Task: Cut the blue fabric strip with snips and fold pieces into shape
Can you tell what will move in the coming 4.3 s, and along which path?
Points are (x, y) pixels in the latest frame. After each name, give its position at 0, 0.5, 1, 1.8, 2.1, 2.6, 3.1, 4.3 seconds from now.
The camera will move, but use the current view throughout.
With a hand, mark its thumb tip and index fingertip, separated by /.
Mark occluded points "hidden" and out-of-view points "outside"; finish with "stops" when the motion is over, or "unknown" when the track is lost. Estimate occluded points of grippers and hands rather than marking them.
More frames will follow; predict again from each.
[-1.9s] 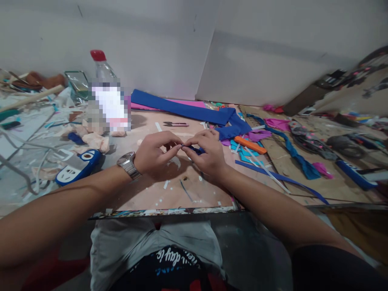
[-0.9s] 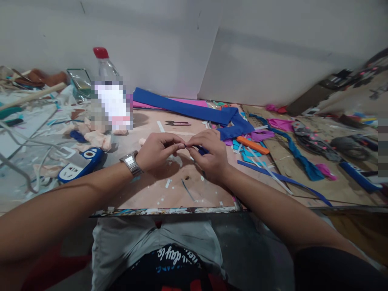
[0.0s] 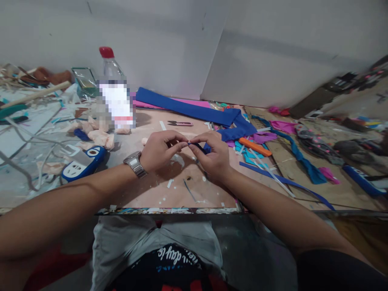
left hand: (188, 143)/(188, 143) (186, 144)/(190, 145) (188, 145)/(191, 145) (186, 140)/(186, 143) (187, 141)/(187, 144) (190, 143)/(190, 145) (193, 145)/(194, 144) (194, 147)/(197, 144)

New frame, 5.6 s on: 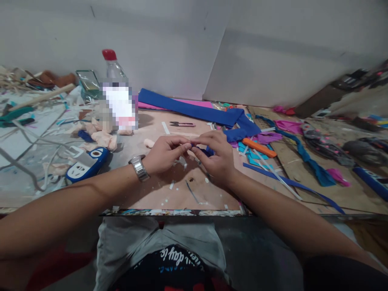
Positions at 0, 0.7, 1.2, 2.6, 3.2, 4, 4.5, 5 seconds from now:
left hand: (195, 144)/(196, 149) (194, 143)/(189, 147) (194, 146)/(192, 144) (193, 148)/(189, 141) (190, 143)/(189, 138) (194, 145)/(190, 140) (194, 147)/(190, 144) (192, 145)/(188, 142)

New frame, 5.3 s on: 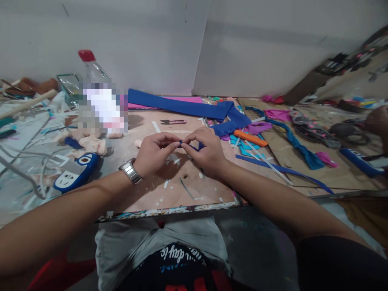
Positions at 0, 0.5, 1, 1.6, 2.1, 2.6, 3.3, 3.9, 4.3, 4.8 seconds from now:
blue fabric strip: (199, 146) (198, 146) (198, 146) (200, 146) (198, 145) (196, 144) (194, 143) (191, 144) (194, 144) (196, 145)
right hand: (182, 144)/(184, 145) (180, 144)/(183, 145) (178, 146)/(183, 143) (181, 144)/(188, 148) (178, 145)/(182, 145) (181, 142)/(184, 144) (181, 143)/(182, 142) (181, 144)/(177, 140) stops

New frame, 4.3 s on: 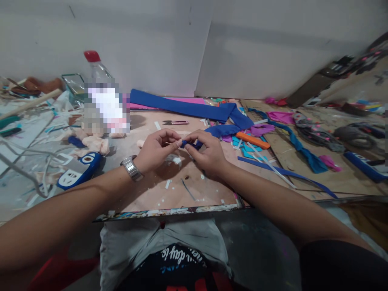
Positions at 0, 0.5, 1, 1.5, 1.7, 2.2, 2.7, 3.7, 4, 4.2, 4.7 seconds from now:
blue fabric strip: (196, 145) (198, 146) (197, 145) (196, 145) (194, 145) (193, 146) (185, 149) stops
left hand: (186, 142)/(179, 139) (185, 143)/(180, 138) (183, 143)/(179, 139) (183, 144)/(181, 142) (184, 144)/(181, 143) (186, 148)/(182, 148) (184, 143)/(181, 142) (188, 145)/(179, 135) (186, 143)/(181, 148) (187, 144)/(181, 147) (184, 142)/(177, 134)
right hand: (185, 145)/(183, 141) (185, 144)/(182, 140) (183, 144)/(180, 140) (181, 146)/(181, 143) (181, 147)/(183, 144) (182, 153)/(185, 147) (185, 148)/(182, 139) (186, 146)/(179, 141) (187, 144)/(183, 139) (188, 143)/(184, 139) (185, 146)/(180, 143)

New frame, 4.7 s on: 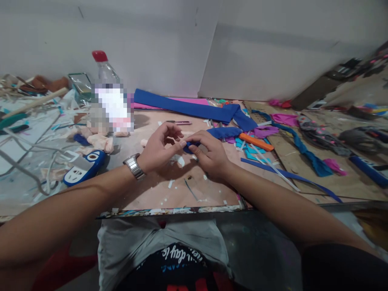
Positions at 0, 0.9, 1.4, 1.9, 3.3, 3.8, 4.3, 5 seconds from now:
blue fabric strip: (190, 146) (190, 146) (188, 143) (188, 145) (180, 134) stops
left hand: (188, 142)/(181, 134) (190, 148)/(187, 142) (187, 143)/(184, 136) (184, 142)/(185, 140) (172, 132)/(174, 131) stops
right hand: (189, 146)/(184, 143) (187, 148)/(188, 144) (188, 146)/(187, 141) (186, 146)/(187, 143) (175, 138)/(177, 137) (175, 135)/(178, 137) stops

